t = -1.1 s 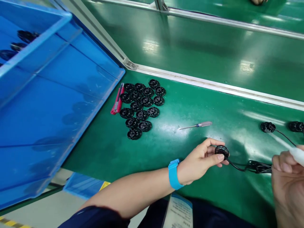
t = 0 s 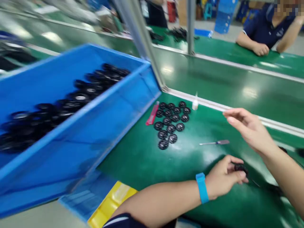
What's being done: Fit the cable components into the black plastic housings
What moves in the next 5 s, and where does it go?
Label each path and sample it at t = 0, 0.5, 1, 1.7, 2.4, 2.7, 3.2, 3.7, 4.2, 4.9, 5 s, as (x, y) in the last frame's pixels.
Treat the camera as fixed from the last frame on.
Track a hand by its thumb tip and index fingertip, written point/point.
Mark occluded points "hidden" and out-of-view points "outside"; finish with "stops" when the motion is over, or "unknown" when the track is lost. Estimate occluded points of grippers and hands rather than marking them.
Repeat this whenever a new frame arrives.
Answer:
black round housing with cable: (241, 170) (244, 171) (242, 169) (241, 167) (238, 169) (238, 170) (240, 171) (243, 173) (241, 172) (245, 177) (245, 178)
left hand: (252, 178)/(242, 166) (251, 177)/(245, 166) (249, 175)/(244, 166) (250, 175)/(248, 166) (245, 180)/(244, 168) (247, 180)/(244, 169) (251, 184)/(245, 171) (253, 180)/(248, 172) (251, 183)/(245, 173) (256, 200)/(249, 177) (257, 201)/(250, 179)
right hand: (226, 120)/(224, 115) (254, 173)/(253, 171) (255, 170)/(256, 166) (251, 180)/(266, 184) (251, 180)/(260, 179) (251, 181)/(255, 178) (252, 179)/(257, 178) (254, 181)/(261, 179) (252, 182)/(259, 179) (256, 187)/(267, 185) (256, 188)/(269, 188)

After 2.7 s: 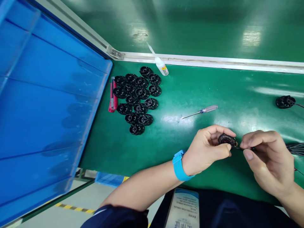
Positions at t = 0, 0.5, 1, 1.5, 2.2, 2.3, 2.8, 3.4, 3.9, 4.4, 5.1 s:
black round housing with cable: (228, 141) (230, 143) (233, 145) (231, 144) (235, 150) (235, 151) (235, 155) (231, 140) (225, 136) (224, 133) (225, 136)
left hand: (238, 153)/(235, 139) (243, 158)/(236, 142) (245, 154)/(239, 143) (243, 156)/(236, 144) (248, 174)/(240, 149) (249, 175)/(241, 152) (253, 178)/(249, 158) (252, 158)/(242, 128) (235, 148)/(237, 124) (232, 144)/(234, 122) (234, 147)/(237, 122)
right hand: (244, 150)/(248, 148) (246, 149)/(252, 148) (248, 151)/(256, 148) (245, 152)/(254, 149) (249, 157)/(264, 157) (249, 159)/(266, 160) (249, 162)/(267, 166) (241, 153)/(251, 155) (235, 148)/(232, 138) (234, 146)/(229, 133) (237, 151)/(235, 138)

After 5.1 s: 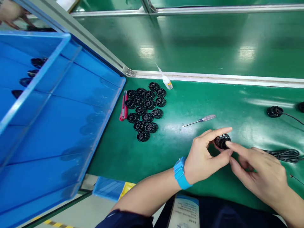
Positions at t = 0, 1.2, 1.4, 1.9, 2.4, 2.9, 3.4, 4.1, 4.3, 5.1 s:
black round housing with cable: (222, 141) (226, 151) (224, 148) (223, 144) (224, 146) (223, 145) (221, 147) (219, 146) (221, 144) (225, 159)
left hand: (230, 151)/(233, 129) (232, 166)/(241, 145) (231, 160)/(237, 142) (231, 156)/(234, 134) (234, 158)/(237, 137) (230, 157)/(236, 137) (232, 160)/(231, 135) (232, 159)/(225, 137) (237, 162)/(224, 135) (240, 184)/(235, 159)
right hand: (234, 155)/(230, 142) (232, 163)/(227, 153) (231, 162)/(226, 150) (244, 153)/(235, 148) (239, 158)/(231, 147) (235, 159)/(228, 146) (233, 160)/(228, 156) (229, 158)/(224, 160) (231, 156)/(226, 158) (241, 169)/(239, 168)

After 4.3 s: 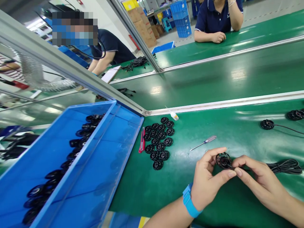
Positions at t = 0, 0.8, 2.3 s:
black round housing with cable: (224, 160) (228, 173) (231, 175)
left hand: (238, 175)/(226, 151) (245, 195)/(235, 171) (247, 198)/(234, 159)
right hand: (235, 171)/(232, 174) (244, 181)/(241, 180) (250, 191)/(242, 188)

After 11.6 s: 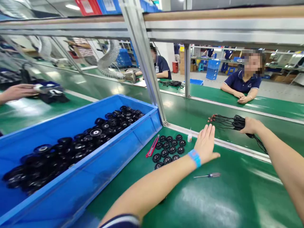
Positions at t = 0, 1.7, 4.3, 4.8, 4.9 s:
black round housing with cable: hidden (164, 197) (195, 151) stops
bundle of black cables with copper ends: (240, 124) (270, 219) (283, 226) outside outside
black round plastic housing: hidden hidden (210, 176) (210, 184) (210, 184)
left hand: (220, 158)/(214, 128) (167, 194)/(165, 184) (214, 175)/(218, 177) (209, 169)/(214, 168) (211, 168)/(213, 170)
right hand: (240, 125)/(243, 122) (235, 177)/(231, 166) (274, 209)/(268, 198) (256, 198)/(251, 195) (257, 198)/(253, 194)

